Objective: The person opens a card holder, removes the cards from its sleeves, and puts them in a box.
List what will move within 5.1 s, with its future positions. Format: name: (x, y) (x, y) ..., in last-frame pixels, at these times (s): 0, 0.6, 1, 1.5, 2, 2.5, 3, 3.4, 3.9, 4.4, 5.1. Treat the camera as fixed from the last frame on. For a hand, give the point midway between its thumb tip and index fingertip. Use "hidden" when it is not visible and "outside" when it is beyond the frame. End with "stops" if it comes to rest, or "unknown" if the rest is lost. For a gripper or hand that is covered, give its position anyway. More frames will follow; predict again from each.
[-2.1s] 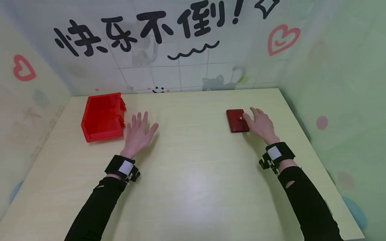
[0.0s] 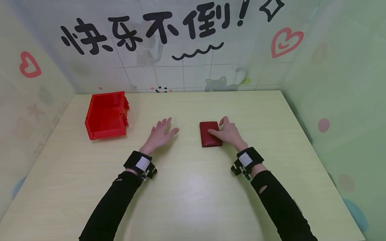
dark red card holder: (210, 134) (198, 141) (196, 143) stops
right hand: (212, 129) (200, 138) (196, 141) (197, 141) (201, 140) (213, 139) (216, 139) (213, 140) (207, 141) stops

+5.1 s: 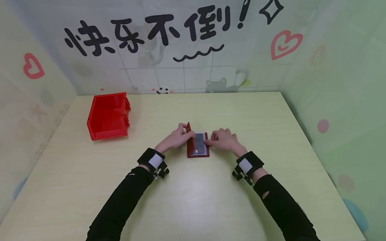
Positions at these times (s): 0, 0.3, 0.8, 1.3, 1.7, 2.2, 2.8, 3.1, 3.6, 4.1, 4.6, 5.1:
dark red card holder: (197, 145) (194, 145) (191, 144) stops
black chip card: (198, 144) (198, 144) (198, 144) (198, 144) (198, 144) (196, 144) (196, 143) (196, 144) (193, 144) (183, 142) (163, 127) (114, 110)
left hand: (189, 131) (182, 132) (175, 133) (177, 139) (182, 143) (187, 142) (187, 143) (186, 143) (184, 143) (178, 140) (157, 125) (115, 110)

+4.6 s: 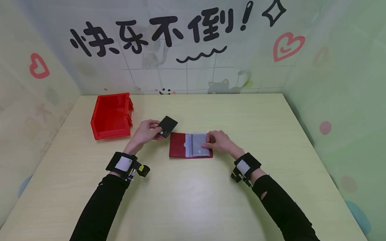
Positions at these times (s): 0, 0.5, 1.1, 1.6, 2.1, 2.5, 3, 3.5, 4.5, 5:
red plastic bin: (112, 116) (112, 116) (112, 116) (112, 116) (115, 117) (129, 116) stops
black chip card: (167, 127) (120, 110) (111, 115) (116, 118) (130, 122) stops
left hand: (160, 125) (118, 110) (111, 116) (121, 125) (127, 127) (137, 123) (151, 118) (186, 144) (191, 147) (190, 147)

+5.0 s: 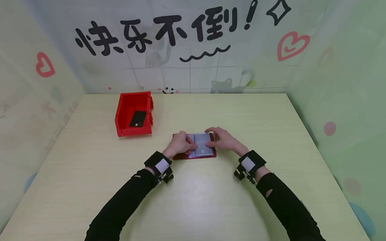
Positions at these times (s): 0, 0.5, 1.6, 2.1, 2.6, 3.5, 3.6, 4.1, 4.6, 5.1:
black chip card: hidden hidden (203, 144) (203, 144) (202, 145) (202, 145) (202, 145) (197, 146) (191, 145) (188, 145)
left hand: (193, 146) (193, 146) (185, 141) (185, 138) (192, 141) (190, 143) (190, 143) (186, 142) (184, 142) (182, 139)

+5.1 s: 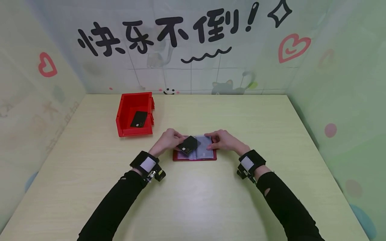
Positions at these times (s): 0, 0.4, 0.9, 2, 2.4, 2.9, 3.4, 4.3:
black chip card: (188, 145) (183, 143) (167, 128) (139, 116) (142, 117) stops
left hand: (182, 139) (179, 137) (162, 125) (133, 117) (140, 119) (143, 128) (142, 119) (199, 143)

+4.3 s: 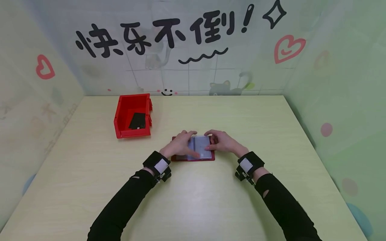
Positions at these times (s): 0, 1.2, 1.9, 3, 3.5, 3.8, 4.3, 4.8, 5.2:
left hand: (196, 143) (196, 138) (186, 135) (190, 140) (194, 144) (193, 144) (192, 143) (188, 143) (188, 144)

